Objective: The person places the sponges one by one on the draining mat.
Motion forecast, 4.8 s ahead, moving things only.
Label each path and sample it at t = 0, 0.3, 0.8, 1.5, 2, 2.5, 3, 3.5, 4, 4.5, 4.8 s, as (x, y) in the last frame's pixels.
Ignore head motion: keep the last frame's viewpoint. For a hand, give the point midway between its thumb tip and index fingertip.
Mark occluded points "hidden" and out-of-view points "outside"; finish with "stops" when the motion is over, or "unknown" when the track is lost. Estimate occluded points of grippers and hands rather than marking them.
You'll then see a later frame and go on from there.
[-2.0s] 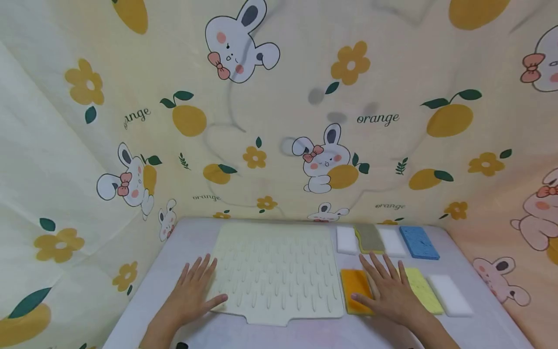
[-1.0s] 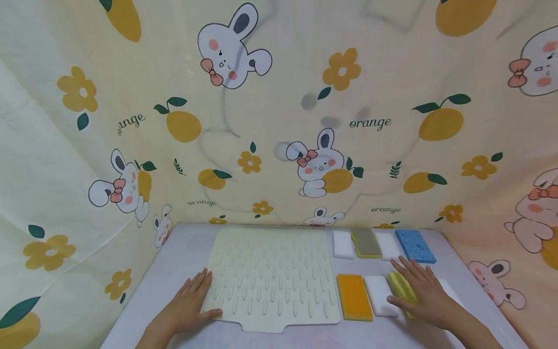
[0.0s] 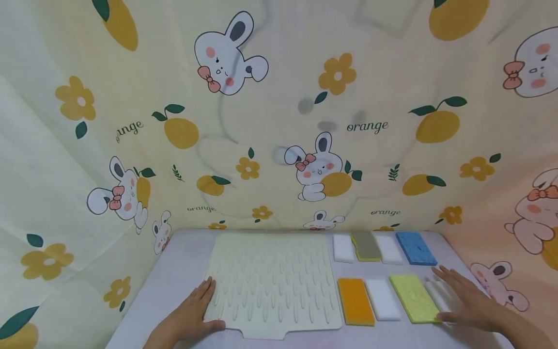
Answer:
white sponge: (442, 297) (442, 297) (442, 297) (449, 302) (442, 288) (407, 279) (370, 271) (344, 264) (321, 259) (299, 259) (287, 259)
right hand: (436, 288) (445, 292) (445, 296) (451, 306) (444, 287) (409, 275) (375, 267) (348, 261) (325, 257) (304, 256) (293, 256)

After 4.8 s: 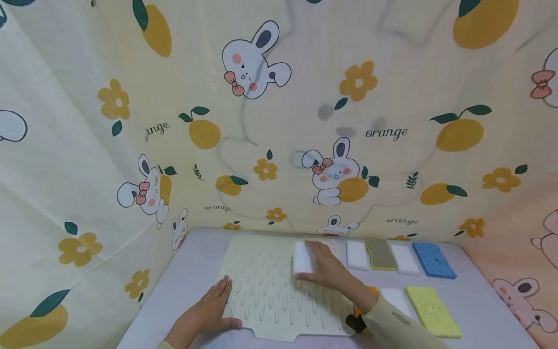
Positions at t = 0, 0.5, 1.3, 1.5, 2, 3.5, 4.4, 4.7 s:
white sponge: (303, 259) (285, 258) (265, 252) (262, 251) (255, 248) (250, 247) stops
right hand: (306, 259) (288, 258) (267, 251) (264, 250) (258, 246) (257, 244) (274, 247) (286, 250)

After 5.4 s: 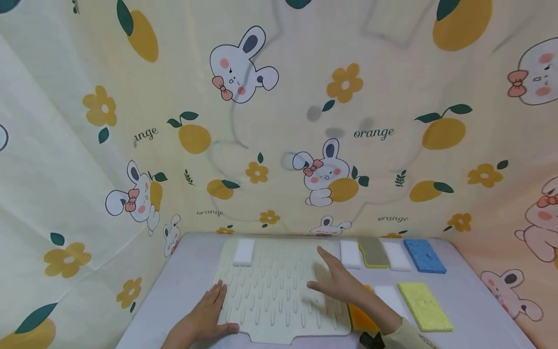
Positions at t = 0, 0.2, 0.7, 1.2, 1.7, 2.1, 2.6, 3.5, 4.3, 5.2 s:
yellow sponge: (425, 306) (425, 306) (425, 306) (425, 306) (425, 306) (425, 306) (421, 305) (423, 304) (419, 291) (374, 273)
right hand: (318, 263) (332, 268) (364, 276) (394, 282) (414, 292) (424, 301) (424, 304) (425, 303) (423, 290) (379, 272)

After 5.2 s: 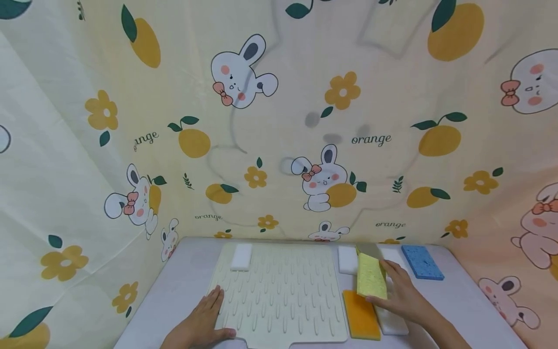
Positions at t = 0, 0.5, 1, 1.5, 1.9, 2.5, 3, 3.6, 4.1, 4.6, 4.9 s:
yellow sponge: (371, 277) (350, 272) (330, 267) (312, 263) (298, 260) (283, 259) (274, 260) (266, 259) stops
right hand: (377, 277) (356, 272) (336, 267) (319, 263) (305, 261) (290, 259) (280, 258) (272, 257) stops

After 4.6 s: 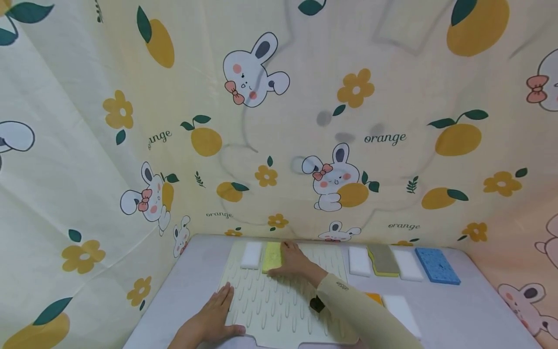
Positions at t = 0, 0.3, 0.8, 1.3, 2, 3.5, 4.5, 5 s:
right hand: (280, 257) (280, 257) (286, 255) (304, 251) (338, 249) (423, 262) (447, 271) (447, 277)

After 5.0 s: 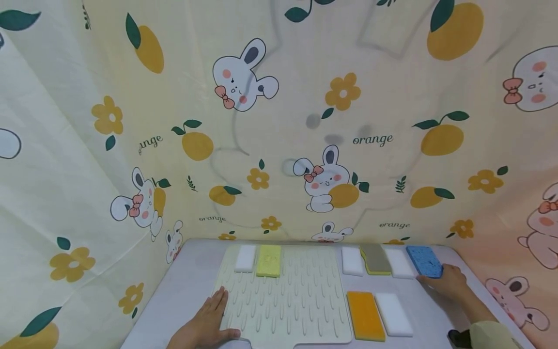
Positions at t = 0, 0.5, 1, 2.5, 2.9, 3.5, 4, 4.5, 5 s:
blue sponge: (425, 262) (427, 262) (430, 259) (370, 253) (347, 255) (323, 258) (306, 258) (298, 257) (298, 259)
right hand: (437, 274) (437, 274) (441, 269) (381, 261) (359, 262) (335, 265) (318, 265) (309, 263) (307, 265)

